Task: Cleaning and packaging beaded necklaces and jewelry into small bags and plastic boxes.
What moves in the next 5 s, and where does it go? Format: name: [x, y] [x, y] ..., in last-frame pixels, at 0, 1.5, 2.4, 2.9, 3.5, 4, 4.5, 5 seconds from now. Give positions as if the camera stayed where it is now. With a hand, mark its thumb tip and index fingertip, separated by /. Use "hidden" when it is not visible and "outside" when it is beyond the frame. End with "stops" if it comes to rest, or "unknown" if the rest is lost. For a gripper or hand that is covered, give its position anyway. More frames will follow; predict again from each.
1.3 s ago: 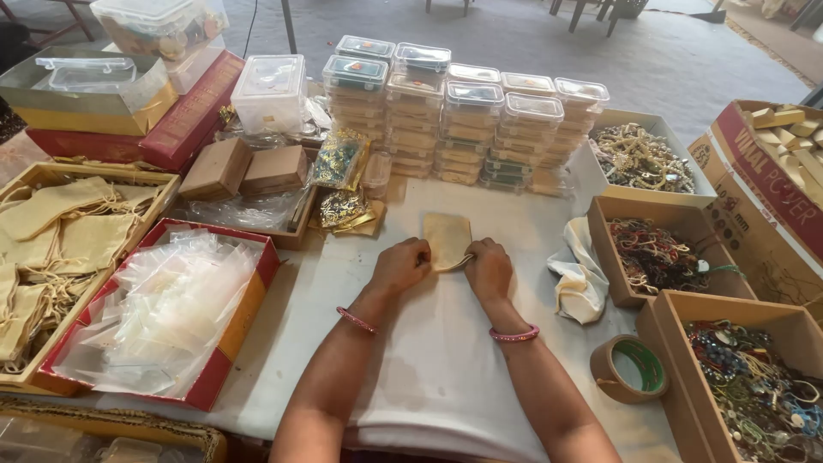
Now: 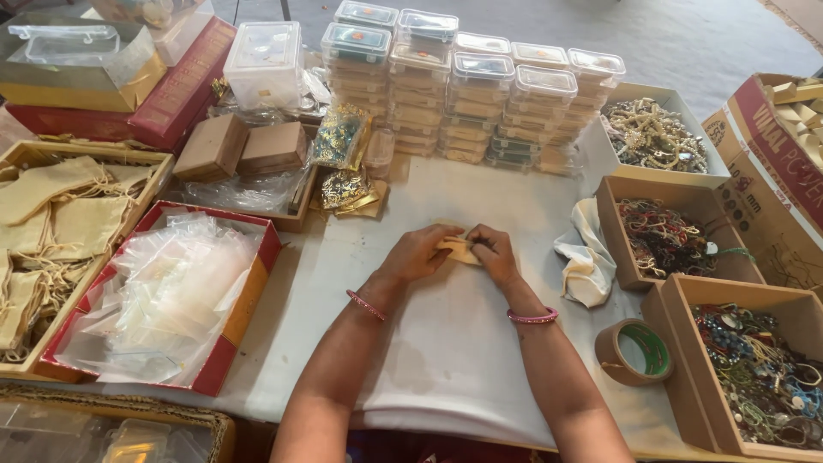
beige drawstring pouch: [460, 250] [438, 257] [468, 250] [468, 250] [468, 250] [468, 250] [468, 250] hidden
clear plastic hinged box: hidden outside [232, 351] [456, 219] [437, 234] [435, 242] [431, 223] [431, 215]
white wiping cloth: [585, 255] [585, 255] [585, 255] [585, 257] [487, 226] [470, 228] [494, 212] [482, 226]
left hand: [450, 251]/[460, 228] outside [229, 337]/[210, 274] [447, 214]/[421, 193] [450, 252]/[438, 212] [445, 247]/[435, 204] [452, 243]/[404, 199] [450, 251]/[423, 198]
right hand: [474, 248]/[470, 245] [465, 240]/[464, 231] [515, 217]/[525, 209] [547, 236]/[550, 223] [453, 242]/[443, 226] [456, 255]/[439, 249] [502, 229]/[492, 217] [449, 248]/[456, 222]

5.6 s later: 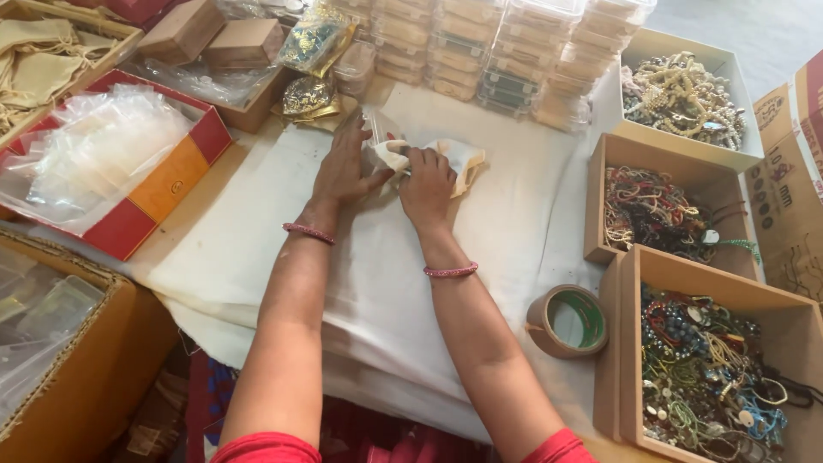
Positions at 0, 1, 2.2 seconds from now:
clear plastic hinged box: [379, 139] [393, 159] [390, 167]
white wiping cloth: [435, 159] [426, 147] [411, 172]
left hand: [392, 173]/[369, 129] [398, 175]/[360, 104] [390, 190]/[372, 134]
right hand: [408, 177]/[409, 154] [400, 166]/[404, 142] [399, 192]/[403, 175]

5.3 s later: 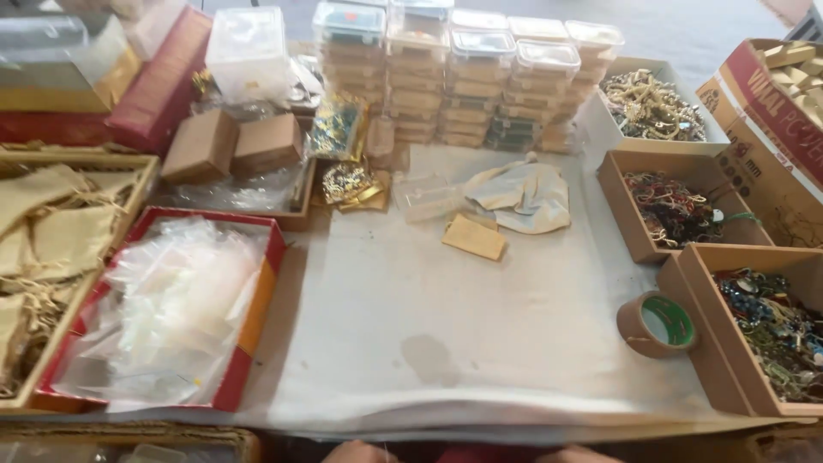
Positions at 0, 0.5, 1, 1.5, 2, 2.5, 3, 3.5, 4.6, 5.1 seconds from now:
clear plastic hinged box: [430, 199] [430, 199] [430, 199] [417, 200] [431, 202] [430, 199] [427, 194] [425, 202] [442, 225] [442, 227]
white wiping cloth: [521, 197] [521, 197] [498, 202] [492, 199] [496, 202] [497, 199] [424, 217] [426, 214] [469, 192] [445, 214]

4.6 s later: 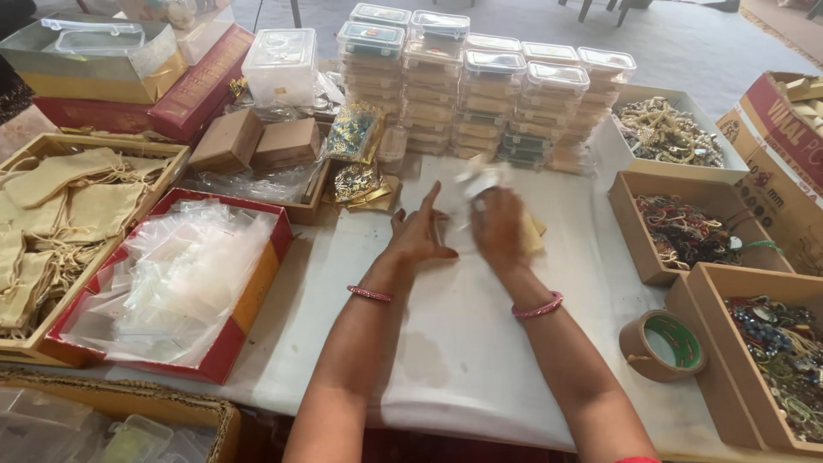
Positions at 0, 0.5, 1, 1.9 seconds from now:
white wiping cloth: [481, 184] [456, 206] [477, 200] [455, 227]
right hand: [471, 209]/[476, 197] [453, 218]/[456, 208] [455, 214]/[465, 205] [468, 239]/[463, 237]

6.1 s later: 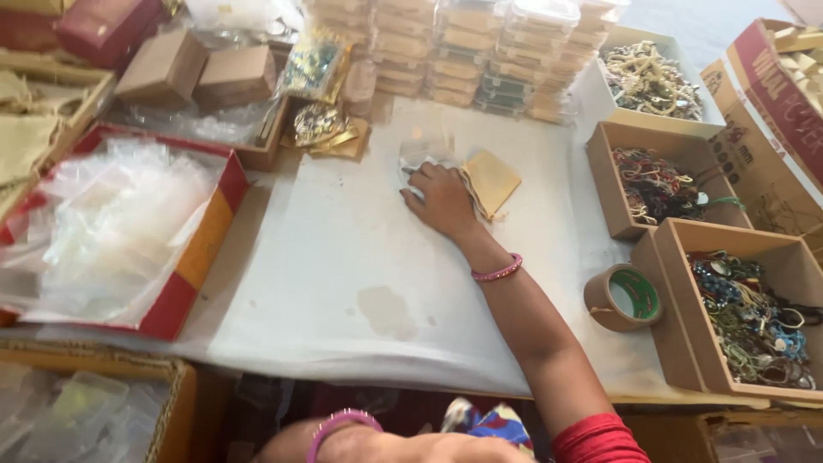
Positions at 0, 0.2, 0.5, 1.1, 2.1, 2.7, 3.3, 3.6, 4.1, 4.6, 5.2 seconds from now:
clear plastic hinged box: [427, 150] [427, 150] [427, 150] [427, 150] [430, 133] [411, 172] [420, 174] [413, 176] [396, 148] [419, 129] [417, 141]
white wiping cloth: [415, 168] [424, 167] [423, 175] [428, 167] hidden [417, 166] [433, 158] [437, 155] [405, 179] [413, 191] [483, 162]
right hand: [405, 193]/[413, 186] [410, 192]/[418, 185] [414, 195]/[420, 186] [416, 193]/[423, 184] [413, 179]/[415, 173] [410, 179]/[411, 152] [424, 164]/[428, 143] [416, 173]/[425, 155] [410, 191]/[402, 171] [413, 172]/[414, 168] [505, 139]/[501, 143]

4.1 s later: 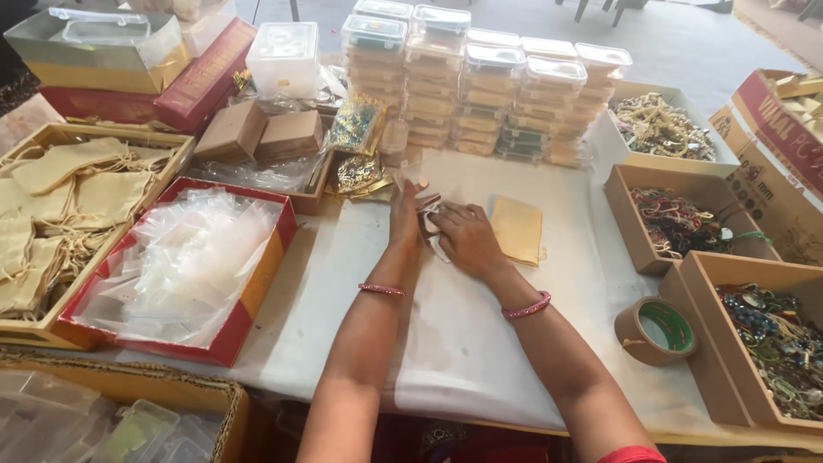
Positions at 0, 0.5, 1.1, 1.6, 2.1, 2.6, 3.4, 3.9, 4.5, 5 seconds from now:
clear plastic hinged box: [422, 201] [443, 183] [442, 193] [444, 207] [430, 201] [464, 193] [393, 175] [414, 174] [448, 185] [465, 209]
white wiping cloth: [435, 228] [441, 239] [505, 209] [460, 193] [442, 194] [480, 205] [420, 224] [440, 217] [476, 221] [485, 191]
left hand: [407, 181]/[424, 185] [435, 183]/[443, 181] [458, 223]/[446, 214] [428, 179]/[463, 181] [409, 174]/[449, 171] [474, 205]/[476, 187] [394, 177]/[431, 171] [395, 175]/[429, 158] [448, 198]/[451, 168] [470, 215]/[475, 201]
right hand: [439, 239]/[431, 221] [440, 222]/[440, 218] [524, 187]/[521, 191] [451, 210]/[460, 173] [421, 231]/[434, 188] [454, 217]/[455, 190] [416, 235]/[416, 216] [417, 233]/[439, 184] [461, 204]/[487, 168] [461, 217]/[473, 176]

